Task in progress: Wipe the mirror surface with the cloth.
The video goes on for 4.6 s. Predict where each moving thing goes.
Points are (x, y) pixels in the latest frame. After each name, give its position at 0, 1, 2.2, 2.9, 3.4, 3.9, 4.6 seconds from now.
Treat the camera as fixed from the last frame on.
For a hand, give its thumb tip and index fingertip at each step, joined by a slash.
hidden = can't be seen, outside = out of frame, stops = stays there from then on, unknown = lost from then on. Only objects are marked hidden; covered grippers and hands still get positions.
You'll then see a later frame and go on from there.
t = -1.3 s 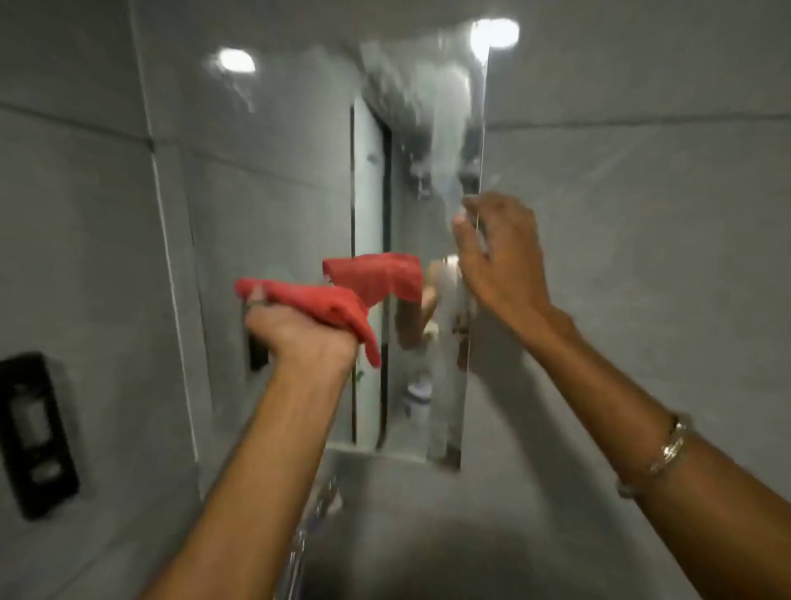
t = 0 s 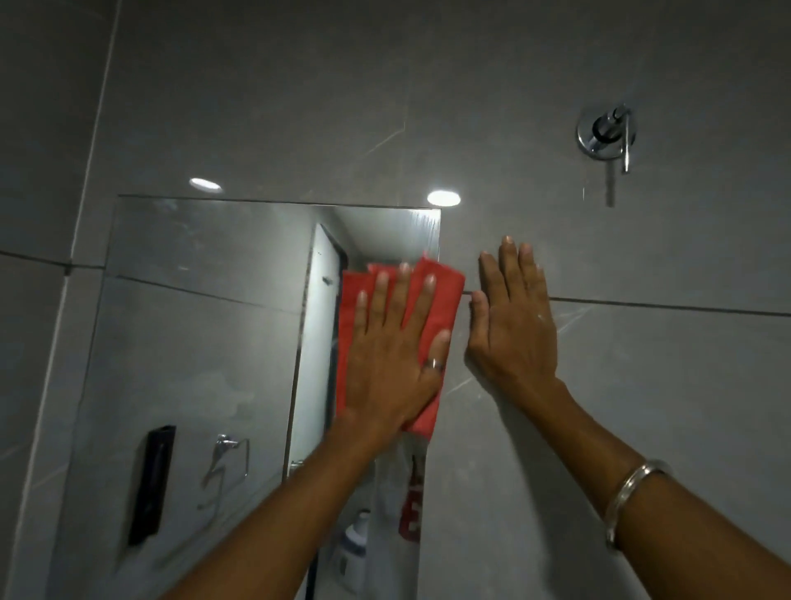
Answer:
red cloth: (402, 340) (383, 568) (362, 258) (157, 245) (154, 308) (173, 422) outside
left hand: (444, 335)/(420, 279) (433, 567)/(410, 503) (403, 252)/(381, 195) (181, 221)/(153, 178) (186, 294)/(157, 247) (210, 406)/(178, 357) outside/(59, 595)
right hand: (478, 293)/(496, 251) (454, 487)/(467, 433) (429, 233)/(426, 184) (202, 221)/(200, 181) (190, 248)/(193, 203) (219, 382)/(232, 323) outside/(227, 530)

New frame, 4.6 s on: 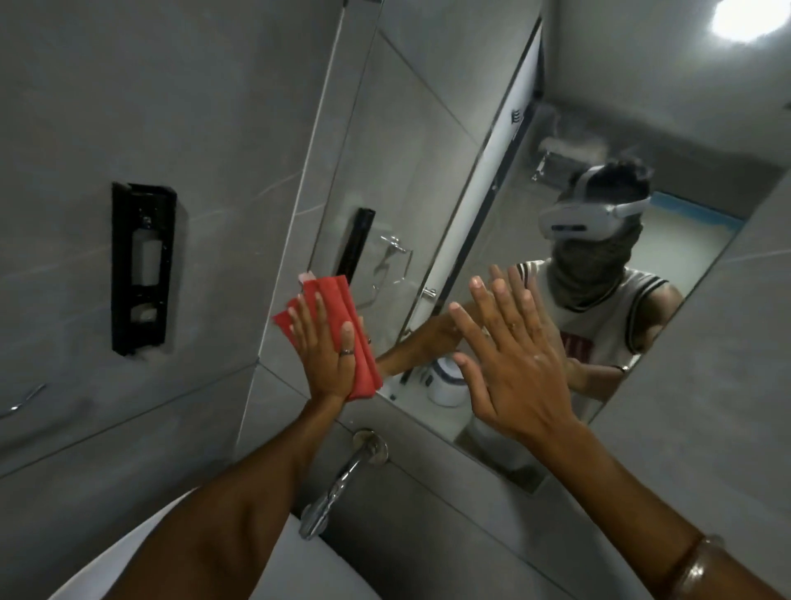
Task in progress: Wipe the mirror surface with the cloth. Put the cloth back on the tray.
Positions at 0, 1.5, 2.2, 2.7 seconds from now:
red cloth: (329, 335) (663, 254) outside outside
left hand: (345, 319)/(312, 295) (742, 275)/(718, 194) (569, 568)/(607, 566) outside
right hand: (458, 346)/(460, 296) (771, 375)/outside (627, 597)/(625, 570) outside

